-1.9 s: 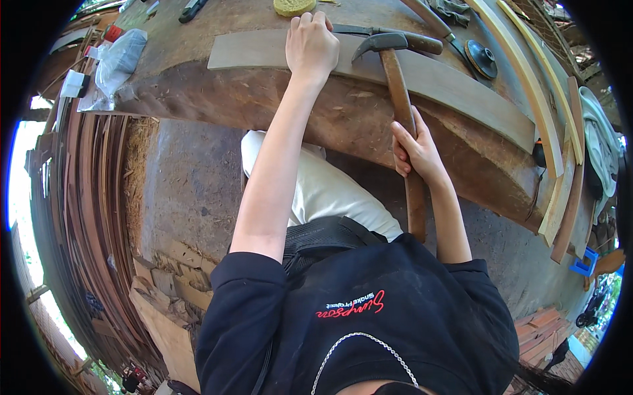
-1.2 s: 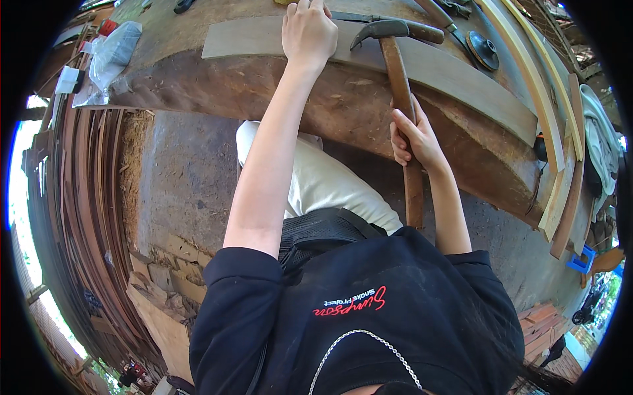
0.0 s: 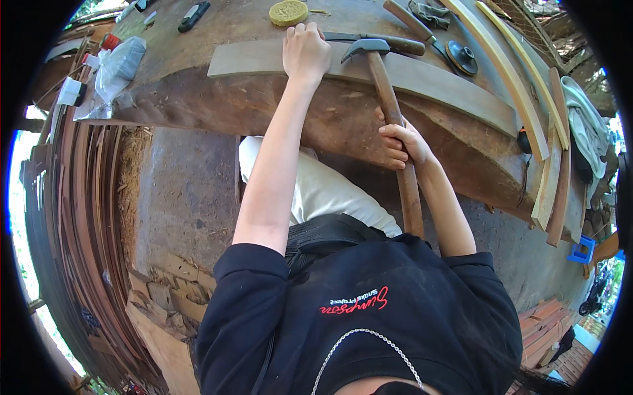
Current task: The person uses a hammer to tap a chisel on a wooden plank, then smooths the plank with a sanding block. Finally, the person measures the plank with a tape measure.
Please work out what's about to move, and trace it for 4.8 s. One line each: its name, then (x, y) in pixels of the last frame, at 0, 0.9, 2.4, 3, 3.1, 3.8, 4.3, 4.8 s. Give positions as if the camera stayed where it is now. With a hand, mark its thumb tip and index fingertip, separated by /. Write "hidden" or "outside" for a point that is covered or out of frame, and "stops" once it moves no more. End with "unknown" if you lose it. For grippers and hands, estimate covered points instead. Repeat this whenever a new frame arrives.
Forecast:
claw hammer with wooden handle: (389, 107) (434, 82) (433, 66) (437, 47) (404, 92) (421, 66) (394, 97) (393, 75)
right hand: (381, 131)/(380, 118) (429, 83)/(418, 78) (435, 77)/(447, 71) (422, 78)/(437, 70) (409, 95)/(423, 86) (407, 87)/(422, 81) (401, 98)/(415, 91) (397, 89)/(410, 81)

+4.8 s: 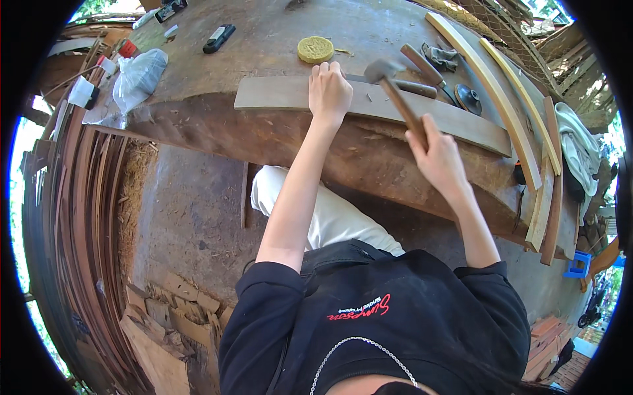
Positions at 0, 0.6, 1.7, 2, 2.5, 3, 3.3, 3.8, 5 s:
claw hammer with wooden handle: (411, 120) (406, 35) (397, 29) stops
wide grey wooden plank: (376, 103) (374, 103) (374, 108) (374, 99) (385, 106) (377, 120) (374, 118) (376, 108) (378, 106)
round black sanding disc: (468, 100) (468, 100) (468, 100) (468, 100) (468, 100) (468, 100) (468, 100) (464, 99) (350, 92)
left hand: (337, 75)/(340, 77) (332, 77)/(334, 79) (360, 125)/(348, 86) (370, 116)/(343, 85) (362, 99)/(349, 75) (350, 132)/(357, 89) (349, 130)/(352, 92) (348, 112)/(348, 76) (355, 95)/(342, 77)
right hand: (411, 132)/(422, 123) (384, 34)/(398, 26) (413, 134)/(417, 100) (421, 123)/(427, 106) (422, 90)/(425, 94) (407, 102)/(413, 113) (412, 101)/(414, 103) (469, 104)/(473, 101) (399, 101)/(403, 89)

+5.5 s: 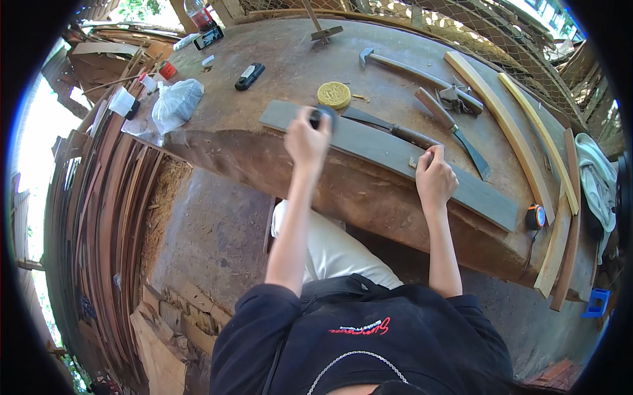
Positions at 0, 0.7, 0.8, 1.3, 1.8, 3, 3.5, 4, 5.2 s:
round black sanding disc: (322, 119) (385, 146) (374, 140) (384, 151) (381, 147) (311, 113) stops
left hand: (326, 116)/(314, 112) (381, 138)/(368, 127) (374, 133)/(360, 122) (385, 149)/(371, 134) (379, 144)/(365, 130) (316, 110)/(302, 105) stops

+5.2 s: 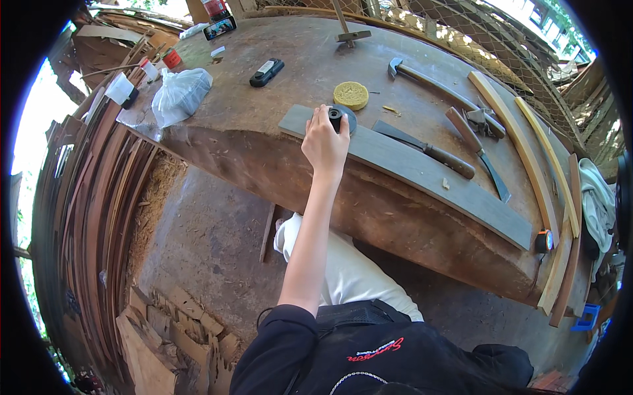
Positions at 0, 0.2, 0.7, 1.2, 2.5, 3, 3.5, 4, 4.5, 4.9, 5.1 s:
wide grey wooden plank: (408, 167) (408, 167) (408, 167) (408, 167) (408, 167) (408, 167) (422, 173) (418, 172) (415, 172) stops
round black sanding disc: (340, 120) (340, 120) (344, 119) (345, 119) hidden (339, 118) (406, 157) (376, 140) (357, 131) (323, 116) (372, 141)

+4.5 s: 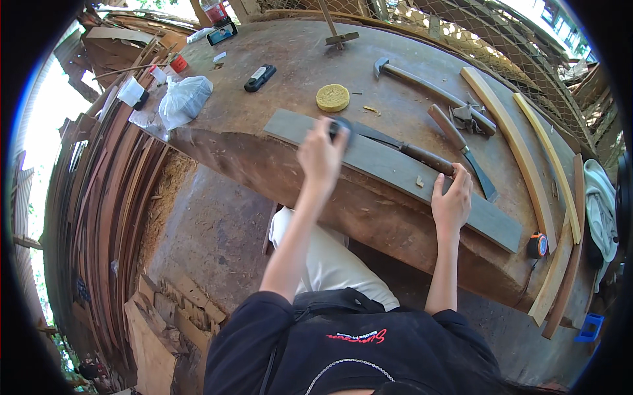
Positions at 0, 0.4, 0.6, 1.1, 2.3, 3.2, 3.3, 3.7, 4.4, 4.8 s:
round black sanding disc: (339, 131) (308, 118) (354, 140) (321, 122) (387, 157) (288, 116) (318, 132) (288, 115) (307, 124) (327, 115)
left hand: (347, 131)/(333, 125) (320, 114)/(306, 109) (359, 138)/(348, 128) (329, 120)/(317, 115) (381, 151)/(371, 138) (293, 115)/(282, 112) (324, 131)/(312, 124) (299, 114)/(289, 110) (310, 119)/(299, 117) (333, 114)/(321, 108)

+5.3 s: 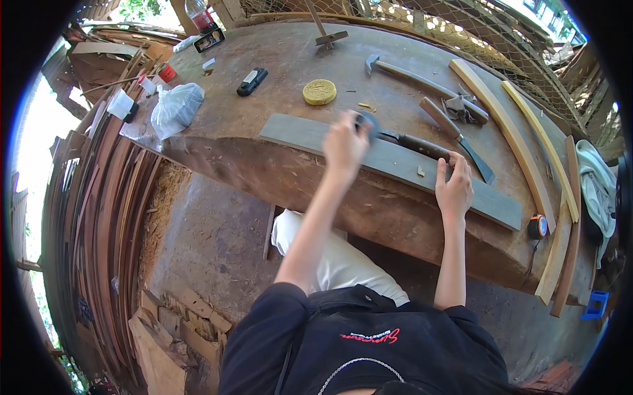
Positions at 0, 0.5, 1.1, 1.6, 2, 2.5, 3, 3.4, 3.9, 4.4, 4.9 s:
round black sanding disc: (364, 127) (382, 150) (379, 147) (382, 155) (276, 123) (321, 118) (350, 130) (381, 159) (344, 152) (304, 139) (278, 130)
left hand: (364, 123)/(351, 115) (382, 143)/(368, 131) (377, 140)/(365, 129) (378, 148)/(363, 137) (283, 119)/(270, 119) (326, 117)/(313, 113) (351, 126)/(337, 118) (377, 147)/(364, 135) (350, 151)/(337, 140) (311, 136)/(298, 130) (291, 125)/(279, 124)

